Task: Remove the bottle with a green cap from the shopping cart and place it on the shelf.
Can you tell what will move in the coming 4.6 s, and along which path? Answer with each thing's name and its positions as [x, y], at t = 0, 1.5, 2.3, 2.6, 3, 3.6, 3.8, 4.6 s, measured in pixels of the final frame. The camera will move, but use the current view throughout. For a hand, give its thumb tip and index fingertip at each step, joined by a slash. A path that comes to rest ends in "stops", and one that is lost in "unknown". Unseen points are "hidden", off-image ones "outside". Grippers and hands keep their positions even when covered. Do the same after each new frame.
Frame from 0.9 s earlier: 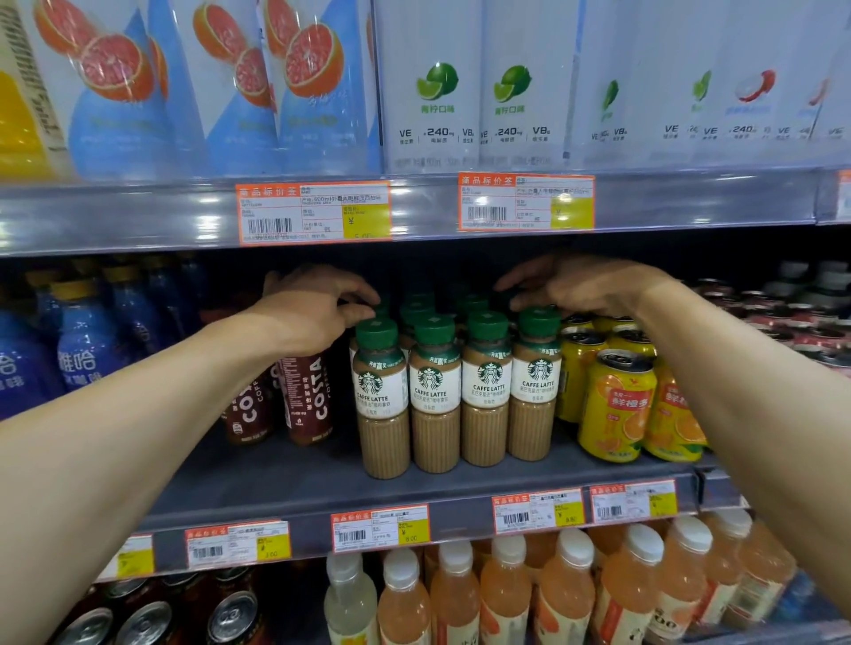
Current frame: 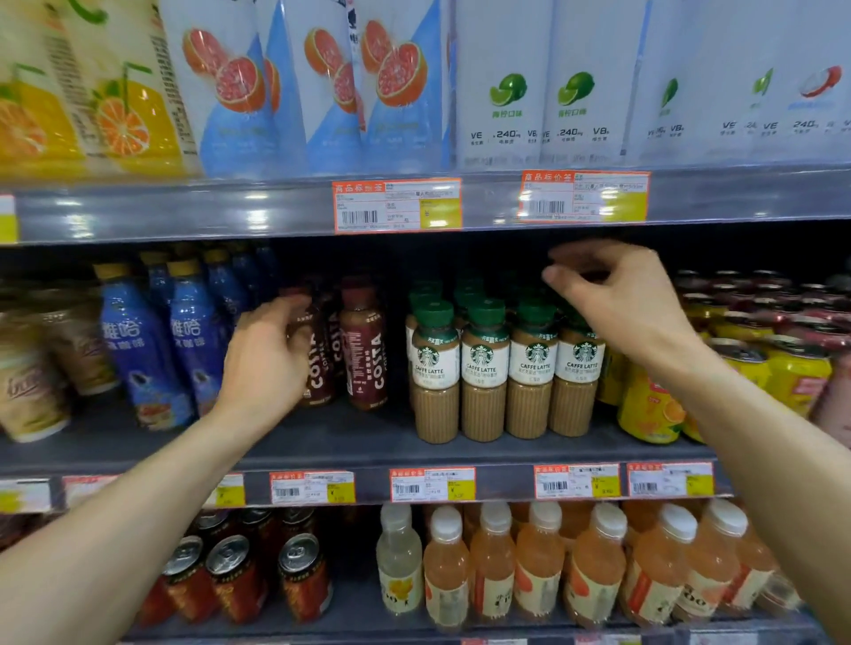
dark red Costa coffee bottle: [308, 352] [309, 367] [316, 369] stops
dark red Costa coffee bottle: [363, 347] [357, 372] [351, 372] [350, 370] [351, 369] [347, 367] [340, 382] [340, 382]
dark red Costa coffee bottle: hidden hidden hidden hidden [335, 327] [335, 327] [335, 327] [353, 327]
left hand: [301, 331]/[306, 304] [309, 330]/[318, 286] [312, 331]/[320, 289] [314, 330]/[316, 288] [315, 330]/[314, 287] [315, 320]/[297, 273] [290, 263]/[290, 259] [312, 287]/[319, 271]
right hand: [546, 266]/[546, 248] [341, 321]/[343, 288] [343, 321]/[345, 287] [345, 322]/[343, 287] [344, 320]/[340, 287] [339, 320]/[336, 282] [347, 281]/[353, 259] [352, 290]/[342, 273]

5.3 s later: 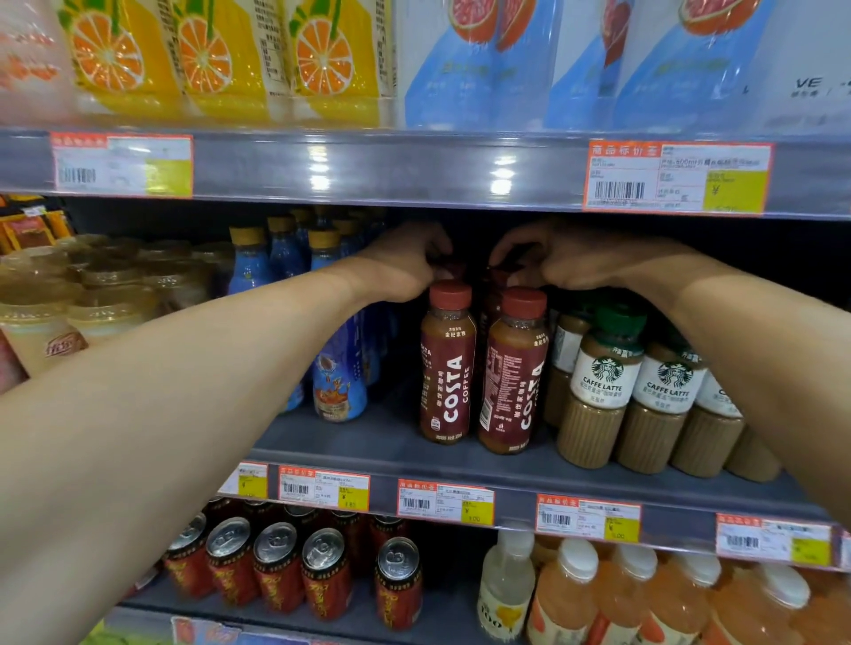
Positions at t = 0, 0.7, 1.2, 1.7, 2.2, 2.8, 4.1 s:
blue iced coffee bottle with gold cap: [253, 273] [253, 273] [253, 273] [246, 329] [250, 330] [252, 329] [261, 328]
left hand: [453, 271]/[449, 249] [399, 247]/[407, 223] [270, 336]/[211, 319] [284, 361]/[246, 331] [284, 365]/[252, 334] [278, 360]/[231, 335] [461, 407]/[437, 377]
right hand: [502, 283]/[488, 266] [491, 244]/[486, 240] [307, 255]/[342, 212] [306, 294]/[318, 220] [305, 293]/[314, 222] [345, 256]/[368, 210] [514, 359]/[492, 275]

